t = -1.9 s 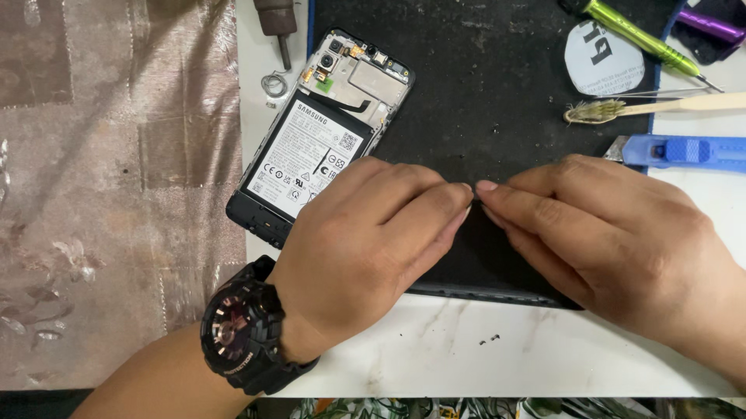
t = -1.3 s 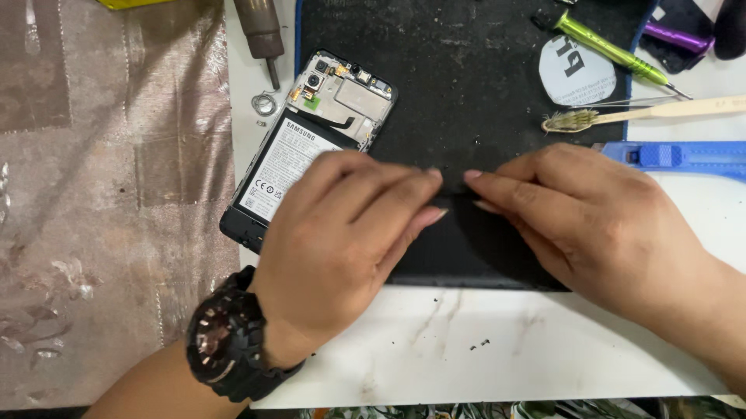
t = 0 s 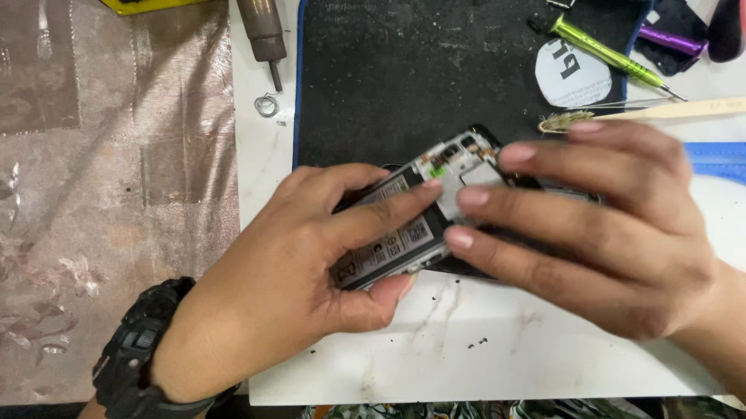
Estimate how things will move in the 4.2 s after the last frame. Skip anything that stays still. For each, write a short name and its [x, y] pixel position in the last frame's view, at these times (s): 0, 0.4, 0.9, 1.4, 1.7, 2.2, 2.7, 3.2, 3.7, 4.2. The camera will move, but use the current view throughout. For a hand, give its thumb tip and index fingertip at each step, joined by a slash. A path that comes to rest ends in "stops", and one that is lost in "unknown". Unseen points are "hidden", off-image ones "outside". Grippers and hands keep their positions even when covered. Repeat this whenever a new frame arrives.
opened Samsung phone with exposed battery: [402, 219] [417, 239] [425, 222] [432, 228] [434, 226] [437, 233] [440, 234] [413, 209] [399, 213] [398, 228]
left hand: [405, 296]/[428, 194] [412, 321]/[452, 230] [431, 266]/[444, 236] [413, 255]/[437, 226] [423, 225]/[438, 201] [416, 228]/[430, 206] [419, 239]/[434, 217] [385, 205]/[401, 191] [382, 208]/[392, 197] [404, 250]/[419, 231]
right hand: [486, 254]/[453, 232] [480, 297]/[464, 264] [484, 290]/[466, 260] [556, 360]/[515, 185] [535, 325]/[513, 180] [500, 253]/[476, 219] [703, 24]/[698, 18] [637, 90]/[630, 68] [512, 213]/[477, 186] [534, 183]/[525, 159]

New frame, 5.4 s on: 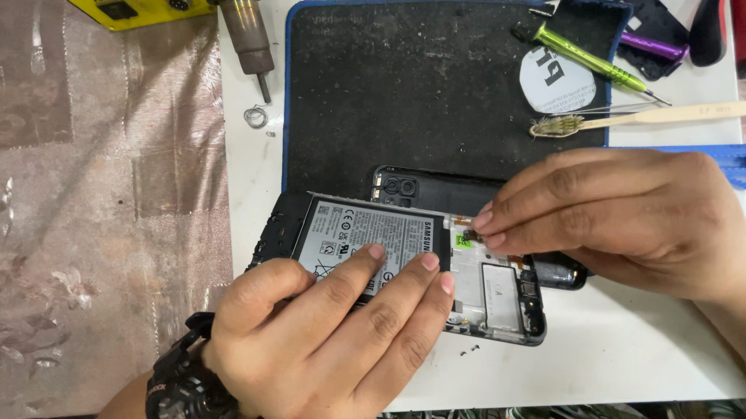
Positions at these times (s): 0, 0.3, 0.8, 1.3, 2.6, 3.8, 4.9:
opened Samsung phone with exposed battery: [399, 262] [397, 261] [397, 258] [394, 247] [352, 149] [360, 146] [356, 162]
black phone back cover: [476, 207] [476, 207] [476, 207] [476, 207] [476, 207] [476, 207] [499, 298]
left hand: [424, 293]/[432, 284] [415, 292]/[428, 281] [404, 291]/[420, 272] [398, 271]/[413, 256] [349, 182]/[369, 154] [348, 179]/[370, 154] [387, 298]/[418, 190]
right hand: [515, 262]/[503, 243] [526, 264]/[501, 237] [513, 267]/[490, 236] [506, 239]/[487, 213] [469, 223]/[418, 198] [528, 134]/[521, 113] [536, 241]/[523, 235]

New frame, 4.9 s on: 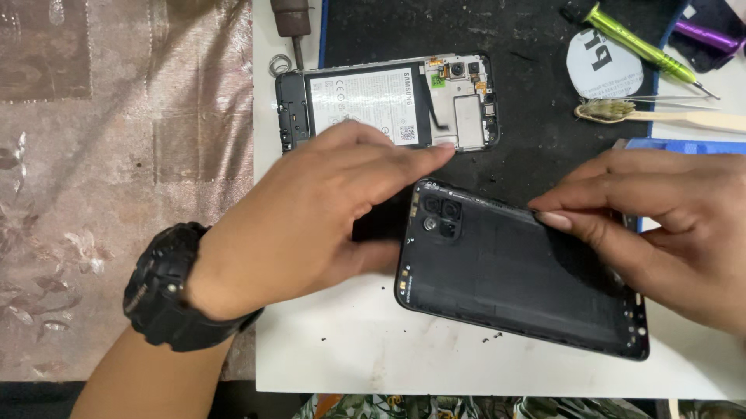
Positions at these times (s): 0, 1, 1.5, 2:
black phone back cover: [521, 268] [502, 276] [485, 273] [481, 271]
left hand: [405, 263]/[446, 152] [454, 363]/[490, 184] [440, 368]/[469, 193] [440, 363]/[477, 198]
right hand: [559, 218]/[544, 213] [549, 253]/[506, 216] [517, 259]/[495, 210] [523, 233]/[507, 206]

